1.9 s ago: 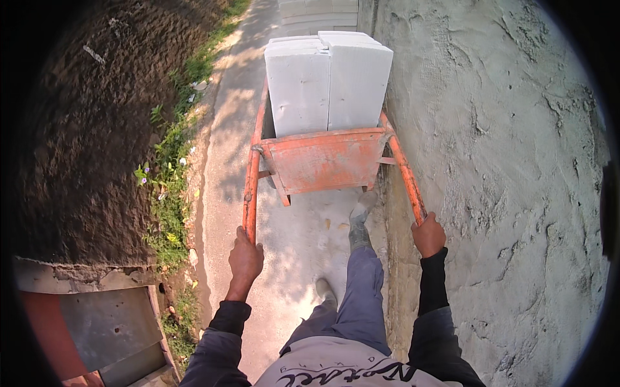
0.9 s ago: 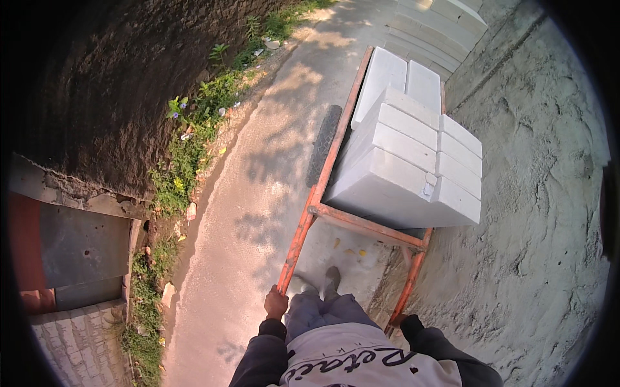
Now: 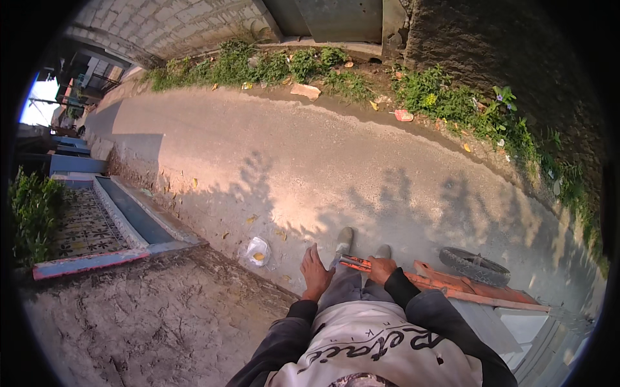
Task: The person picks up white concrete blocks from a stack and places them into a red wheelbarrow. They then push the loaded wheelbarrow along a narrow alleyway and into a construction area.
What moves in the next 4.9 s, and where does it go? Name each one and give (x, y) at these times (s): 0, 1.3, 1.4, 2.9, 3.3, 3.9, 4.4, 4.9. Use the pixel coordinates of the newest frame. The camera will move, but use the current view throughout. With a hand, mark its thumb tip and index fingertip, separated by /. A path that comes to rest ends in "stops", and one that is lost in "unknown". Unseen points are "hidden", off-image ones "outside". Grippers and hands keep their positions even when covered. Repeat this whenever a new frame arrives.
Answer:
red two-wheeled wheelbarrow: (475, 290) (329, 353) (328, 349) hidden hidden hidden hidden hidden
left hand: (334, 266)/(314, 243) (310, 353)/(320, 347) (310, 350)/(320, 344) (177, 194)/(191, 190) (152, 170)/(164, 166) (125, 158)/(132, 155) (115, 149)/(120, 147) (105, 141)/(108, 142)
right hand: (368, 273)/(371, 265) (371, 225)/(377, 242) (372, 218)/(380, 234) (257, 87)/(258, 95) (218, 78)/(219, 85) (184, 91)/(185, 90) (149, 90)/(155, 89) (124, 94)/(126, 94)

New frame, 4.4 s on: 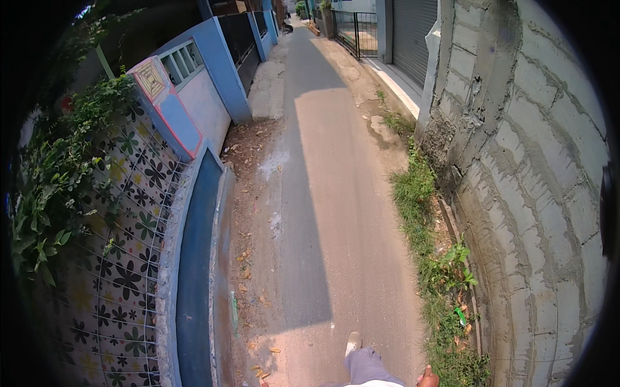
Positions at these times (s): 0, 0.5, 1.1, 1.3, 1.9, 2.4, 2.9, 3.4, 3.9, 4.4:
red two-wheeled wheelbarrow: hidden hidden (284, 170) (287, 134) (348, 78) hidden hidden hidden hidden hidden
left hand: (269, 363)/(281, 379) (269, 259)/(272, 277) (279, 155)/(283, 162) (282, 130)/(286, 135) (287, 91)/(289, 95) (288, 83)/(290, 85) (292, 69)/(293, 70) (294, 59)/(296, 59) (294, 53)/(296, 53) (294, 46)/(295, 47)
right hand: (425, 365)/(425, 365) (412, 248)/(414, 261) (383, 144)/(386, 151) (376, 121)/(377, 126) (358, 86)/(358, 88) (344, 73)/(345, 74) (346, 72)/(346, 74) (341, 66)/(343, 67) (332, 52)/(332, 51) (326, 43)/(325, 42)

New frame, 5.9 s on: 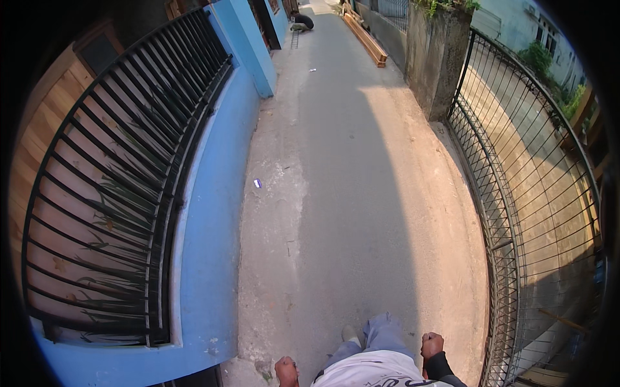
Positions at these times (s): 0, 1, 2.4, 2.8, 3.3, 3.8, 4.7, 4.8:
red two-wheeled wheelbarrow: hidden (400, 122) hidden hidden (349, 18) (316, 16) (343, 5) (343, 4)
left hand: (288, 358)/(294, 363) (299, 123)/(302, 126) (312, 52)/(312, 54) (311, 35)/(312, 35) (314, 26)/(315, 27) (315, 18)/(316, 19) (320, 12)/(320, 12) (320, 11)/(321, 11)
right hand: (425, 336)/(424, 343) (395, 115)/(400, 119) (365, 43)/(367, 46) (354, 31)/(355, 32) (351, 23)/(351, 24) (348, 16)/(348, 17) (347, 9)/(347, 9) (347, 9)/(347, 9)

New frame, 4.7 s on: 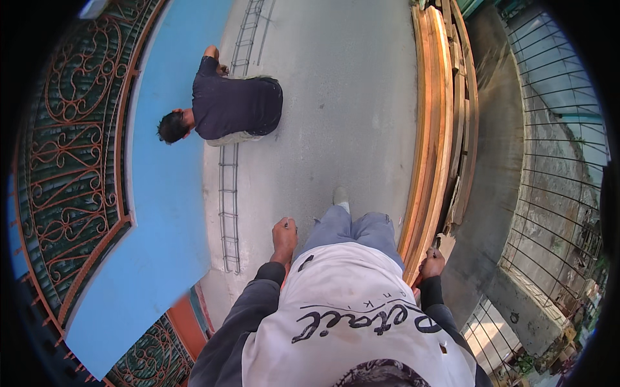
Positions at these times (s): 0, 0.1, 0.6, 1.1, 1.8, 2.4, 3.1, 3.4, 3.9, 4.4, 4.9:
red two-wheeled wheelbarrow: (417, 292) (426, 269) (322, 106) hidden hidden hidden hidden hidden hidden hidden hidden
left hand: (290, 219)/(292, 228) (294, 197)/(296, 206) (304, 73)/(308, 82) outside/(311, 6) outside outside unknown
right hand: (431, 248)/(428, 255) (439, 222)/(436, 229) (446, 98)/(445, 106) (428, 12)/(427, 14) outside outside unknown

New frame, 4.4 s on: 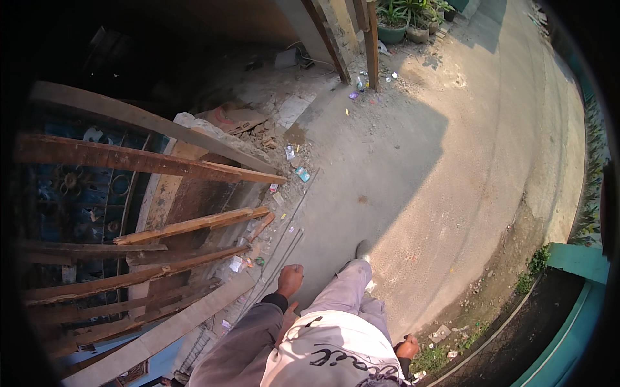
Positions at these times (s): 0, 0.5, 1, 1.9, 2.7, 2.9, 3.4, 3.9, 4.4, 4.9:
red two-wheeled wheelbarrow: (289, 319) (350, 225) (359, 194) (468, 112) (494, 129) (494, 131) (494, 142) (485, 148) (488, 148) (487, 142)
load of white concrete blocks: hidden hidden (348, 265) (468, 154) (464, 180) (465, 179) (459, 192) (449, 202) (454, 202) (459, 192)
left hand: (300, 267)/(301, 275) (367, 165)/(366, 175) (428, 100)/(425, 108) (472, 53)/(472, 60) (486, 47)/(482, 48) (497, 45)/(492, 41) (539, 173)/(547, 192) (536, 170)/(538, 177) (544, 148)/(546, 155) (545, 144)/(548, 148)
right hand: (411, 333)/(405, 336) (480, 245)/(476, 251) (512, 171)/(509, 177) (418, 10)/outside (480, 68)/(471, 68) (479, 70)/(471, 69) (479, 75)/(470, 71) (476, 72)/(468, 67) (476, 73)/(469, 69) (484, 63)/(474, 60)

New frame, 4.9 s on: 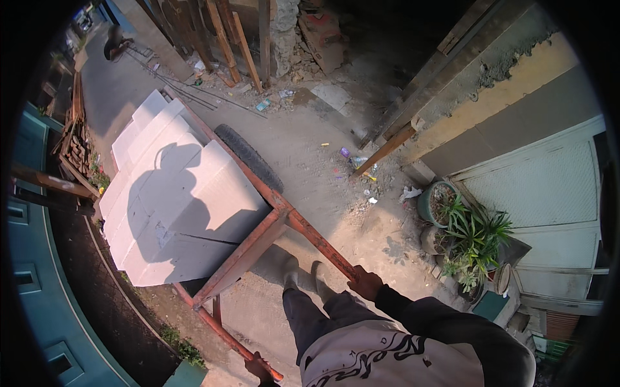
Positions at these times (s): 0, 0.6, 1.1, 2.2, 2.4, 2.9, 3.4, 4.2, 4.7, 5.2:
red two-wheeled wheelbarrow: (240, 256) (235, 248) (232, 252) (231, 248) (229, 251) (232, 250) stops
load of white concrete blocks: (177, 198) (178, 188) (178, 193) (175, 176) (170, 182) (175, 188) stops
left hand: (257, 353)/(253, 356) (251, 347)/(249, 349) (251, 351)/(250, 354) (252, 340)/(248, 346) stops
right hand: (347, 283)/(355, 272) (347, 279)/(355, 268) (349, 276)/(358, 266) (347, 273)/(355, 260) stops

